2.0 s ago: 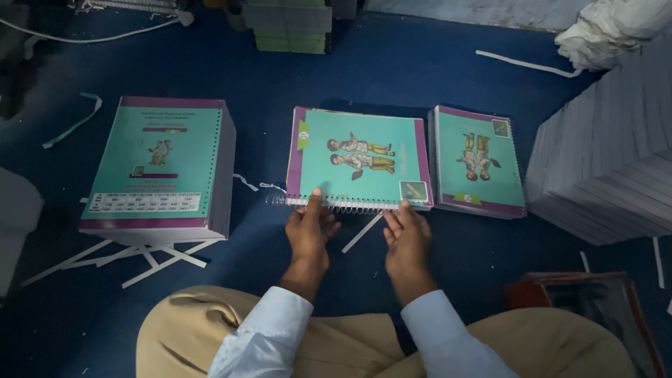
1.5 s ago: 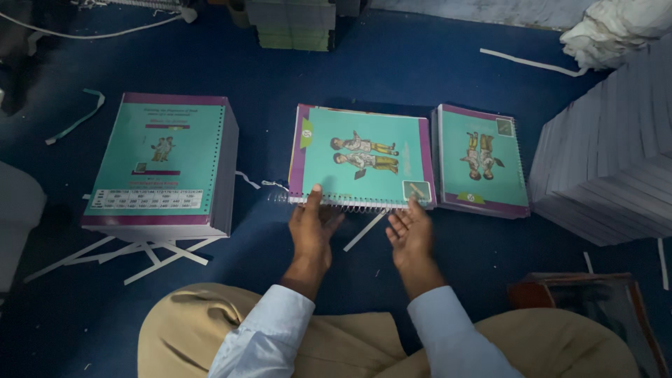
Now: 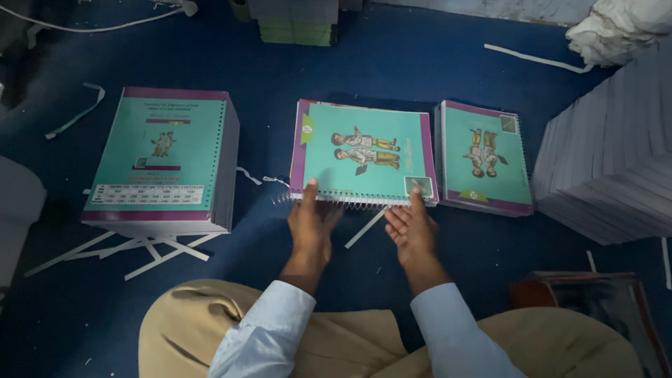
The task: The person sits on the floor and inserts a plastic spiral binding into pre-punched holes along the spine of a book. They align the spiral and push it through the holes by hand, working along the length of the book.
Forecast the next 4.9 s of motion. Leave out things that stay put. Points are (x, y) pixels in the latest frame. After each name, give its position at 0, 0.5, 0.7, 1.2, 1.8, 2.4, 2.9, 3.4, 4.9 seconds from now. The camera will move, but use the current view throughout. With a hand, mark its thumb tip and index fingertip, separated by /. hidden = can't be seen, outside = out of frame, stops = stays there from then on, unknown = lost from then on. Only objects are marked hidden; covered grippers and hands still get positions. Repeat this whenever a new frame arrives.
left hand: (313, 184)/(316, 189) (321, 184)/(318, 194) (332, 190)/(322, 182) (328, 187)/(331, 195) (313, 191)/(309, 204) (309, 194)/(309, 201) (296, 192)/(303, 187) (311, 184)/(302, 200) (313, 186)/(315, 188)
right hand: (416, 190)/(401, 206) (389, 199)/(386, 196) (386, 192)/(386, 200) (371, 204)/(374, 196) (364, 201)/(360, 196) (362, 193)/(363, 206) (376, 198)/(373, 200) (385, 198)/(381, 196) (425, 195)/(409, 205)

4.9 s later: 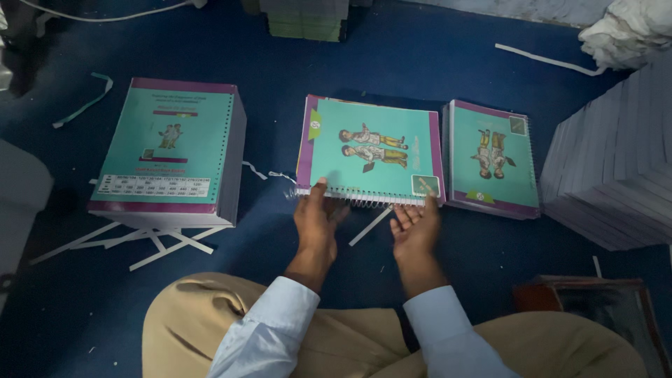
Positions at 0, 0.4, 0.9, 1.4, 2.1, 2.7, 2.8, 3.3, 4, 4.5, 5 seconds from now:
left hand: (323, 181)/(323, 184) (315, 185)/(319, 185) (309, 191)/(313, 186) (315, 180)/(310, 195) (328, 180)/(330, 190) (318, 180)/(313, 196) (315, 180)/(320, 191) (337, 187)/(335, 196) (326, 186)/(320, 196) (322, 189)/(323, 187) (316, 184)/(322, 189)
right hand: (434, 194)/(416, 204) (429, 190)/(416, 210) (428, 190)/(412, 205) (431, 198)/(418, 196) (384, 198)/(387, 193) (365, 202)/(368, 191) (365, 203)/(369, 194) (380, 198)/(373, 193) (394, 196)/(388, 195) (392, 189)/(385, 200) (409, 194)/(398, 199)

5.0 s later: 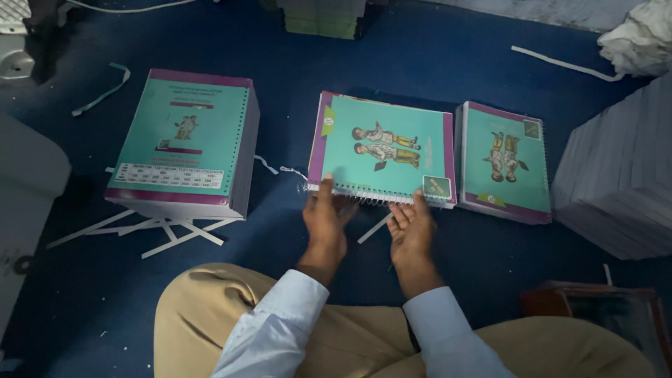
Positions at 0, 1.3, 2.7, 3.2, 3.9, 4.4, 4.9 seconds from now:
left hand: (328, 180)/(333, 185) (324, 184)/(327, 183) (350, 187)/(346, 190) (329, 188)/(336, 187) (334, 188)/(340, 184) (342, 180)/(337, 194) (332, 184)/(327, 193)
right hand: (420, 192)/(408, 198) (442, 200)/(428, 203) (429, 190)/(410, 196) (400, 188)/(397, 198) (384, 190)/(383, 197) (404, 195)/(399, 191) (412, 191)/(404, 199)

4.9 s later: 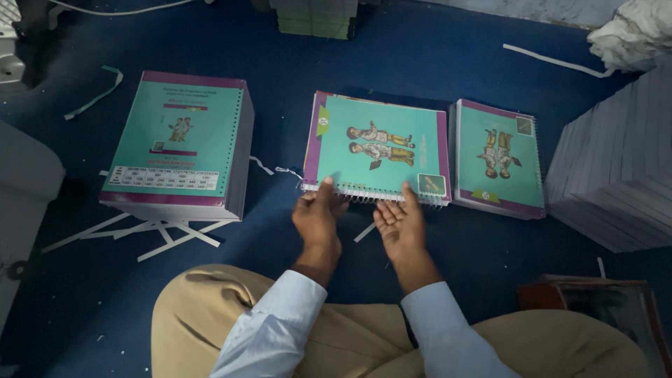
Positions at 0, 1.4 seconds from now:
right hand: (407, 189)/(399, 197) (445, 198)/(440, 200)

